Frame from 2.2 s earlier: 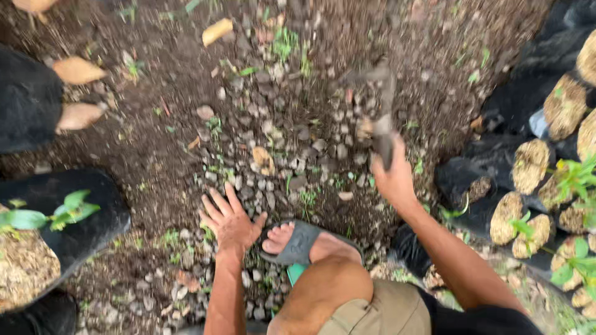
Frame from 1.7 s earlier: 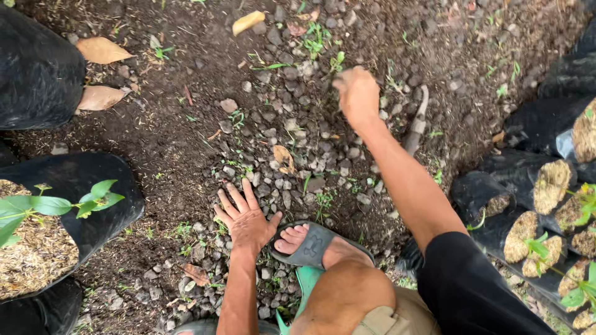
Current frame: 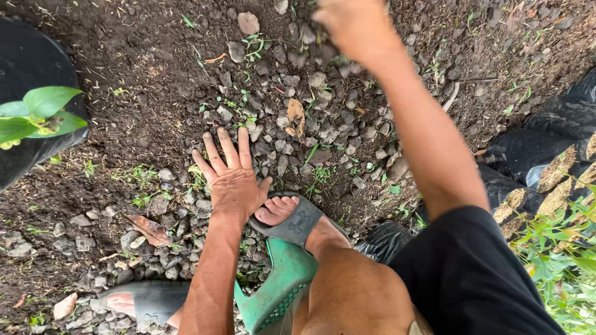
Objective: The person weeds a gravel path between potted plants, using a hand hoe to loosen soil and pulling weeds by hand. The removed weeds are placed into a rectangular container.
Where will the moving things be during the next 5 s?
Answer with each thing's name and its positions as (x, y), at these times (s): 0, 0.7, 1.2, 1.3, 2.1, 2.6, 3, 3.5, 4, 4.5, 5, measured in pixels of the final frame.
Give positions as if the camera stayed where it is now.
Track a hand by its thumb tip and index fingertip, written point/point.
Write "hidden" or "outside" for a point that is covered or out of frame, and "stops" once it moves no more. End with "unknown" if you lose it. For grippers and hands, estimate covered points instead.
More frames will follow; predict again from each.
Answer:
small hand hoe with wooden handle: (445, 107) (445, 107) (445, 107) (445, 107) (445, 107) (432, 122) (424, 107) (424, 107) (424, 107) hidden hidden
handful of weeds and leaf litter: (324, 23) (371, 90) (414, 13) (383, 58) (403, 102) (383, 154) (385, 138) (422, 163) (385, 143) hidden outside
left hand: (272, 181)/(239, 129) (270, 178)/(235, 124) (270, 179)/(236, 125) (270, 178)/(236, 124) (263, 176)/(229, 124) (243, 176)/(223, 126) (227, 181)/(216, 137) (226, 182)/(215, 137) (235, 172)/(225, 129) (254, 158)/(225, 121) (143, 212)/(92, 192)
right hand: (345, 5)/(347, 9) (360, 113)/(357, 114) (417, 30)/(409, 17) (389, 69)/(375, 61) (390, 112)/(396, 102) (382, 164)/(382, 154) (363, 142)/(380, 124) (417, 165)/(413, 166) (384, 146)/(390, 137) unknown

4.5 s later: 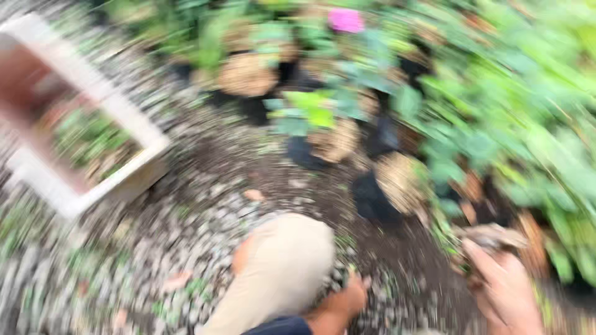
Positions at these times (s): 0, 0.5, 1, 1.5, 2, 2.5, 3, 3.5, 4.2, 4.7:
small hand hoe with wooden handle: hidden hidden hidden outside outside outside outside outside outside (503, 317)
handful of weeds and leaf litter: (475, 242) (93, 102) hidden hidden hidden hidden hidden hidden hidden hidden
left hand: (355, 306)/(373, 283) (304, 242)/(314, 218) (375, 289)/(385, 263) (372, 315)/(386, 290) (365, 333)/(383, 292) (360, 329)/(380, 288) (358, 329)/(378, 289) (362, 333)/(380, 292) outside/(384, 296) outside/(386, 297)
right hand: (461, 241)/(464, 235) (114, 95)/(116, 87) (452, 221)/(450, 207) outside outside outside outside outside outside (493, 308)/(497, 316)

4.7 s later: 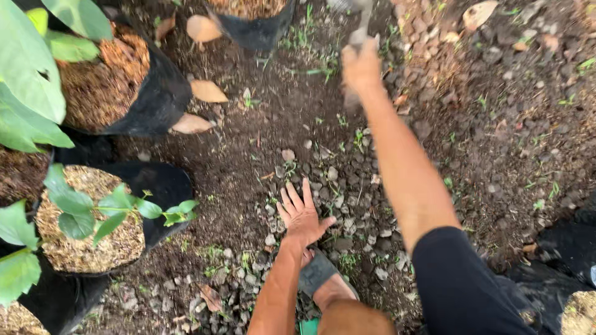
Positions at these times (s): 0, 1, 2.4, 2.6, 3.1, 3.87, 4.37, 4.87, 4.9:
small hand hoe with wooden handle: (359, 39) (243, 75) (385, 145) stops
bunch of dry brown leaves and weeds: (208, 91) (208, 91) (238, 185) (206, 155) (212, 145) (263, 187) (327, 190) (292, 175) (290, 175)
left hand: (336, 220)/(302, 179) (338, 220)/(307, 181) (233, 200)/(227, 187) (211, 170)/(199, 164) (214, 161)/(207, 155) (257, 193)/(259, 189) (331, 203)/(334, 195) (299, 178)/(296, 170) (297, 179)/(294, 171)
right hand: (346, 45)/(358, 38) (248, 95)/(254, 82) (288, 172)/(292, 142) (291, 193)/(287, 178) (367, 126)/(375, 108) (358, 139)/(355, 135) (365, 146)/(368, 142) (311, 197)/(303, 183) (310, 199)/(301, 185)

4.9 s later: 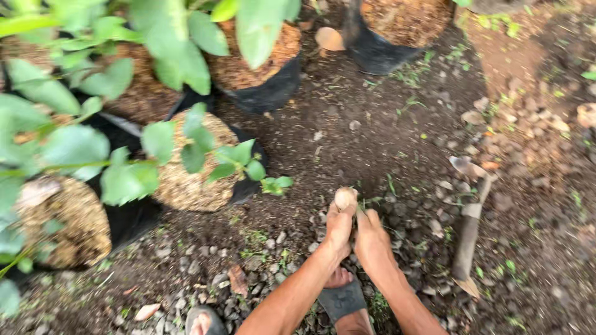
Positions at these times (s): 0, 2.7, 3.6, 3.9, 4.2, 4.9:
small hand hoe with wooden handle: (472, 210) hidden outside outside outside outside
bunch of dry brown leaves and weeds: (346, 198) outside stops
left hand: (355, 204)/(353, 196) outside outside outside outside outside

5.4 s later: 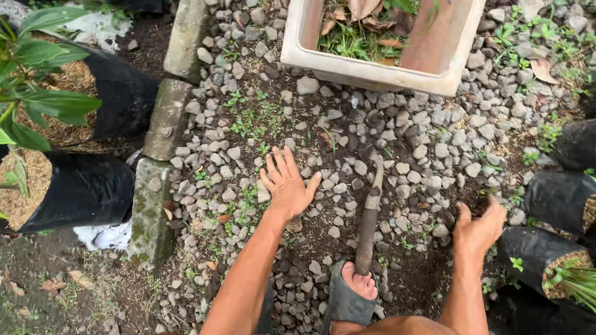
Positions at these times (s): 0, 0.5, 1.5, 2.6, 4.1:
left hand: (318, 176)/(283, 150) (316, 182)/(276, 154) (310, 178)/(272, 151) (308, 167)/(274, 141) (268, 114)/(273, 107)
right hand: (462, 204)/(482, 197) (487, 214)/(495, 206) (455, 215)/(467, 219) (450, 194)/(452, 198) (434, 122)/(450, 105)

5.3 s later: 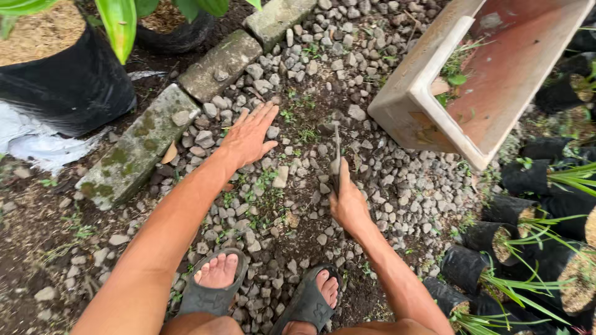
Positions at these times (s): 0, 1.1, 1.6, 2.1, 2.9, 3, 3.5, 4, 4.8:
small hand hoe with wooden handle: (336, 166) (327, 153) (370, 134) (340, 159) (325, 153) (326, 154) (362, 173) (376, 163) (376, 163)
small clump of green weeds: (302, 116) (302, 116) (302, 116) (302, 116) (302, 116) (302, 116) (302, 116) (295, 114) (292, 130)
left hand: (276, 144)/(275, 106) (269, 146)/(272, 103) (271, 145)/(271, 105) (269, 145)/(268, 105) (261, 145)/(262, 109) (256, 149)/(259, 111) (301, 172)/(305, 125) (281, 119)/(283, 119) (298, 147)/(286, 140)
right hand: (337, 185)/(348, 148) (332, 183)/(337, 141) (358, 176)/(368, 138) (345, 187)/(354, 144) (323, 189)/(333, 146) (325, 192)/(335, 148) (351, 200)/(372, 172) (354, 182)/(384, 161) (351, 176)/(381, 162)

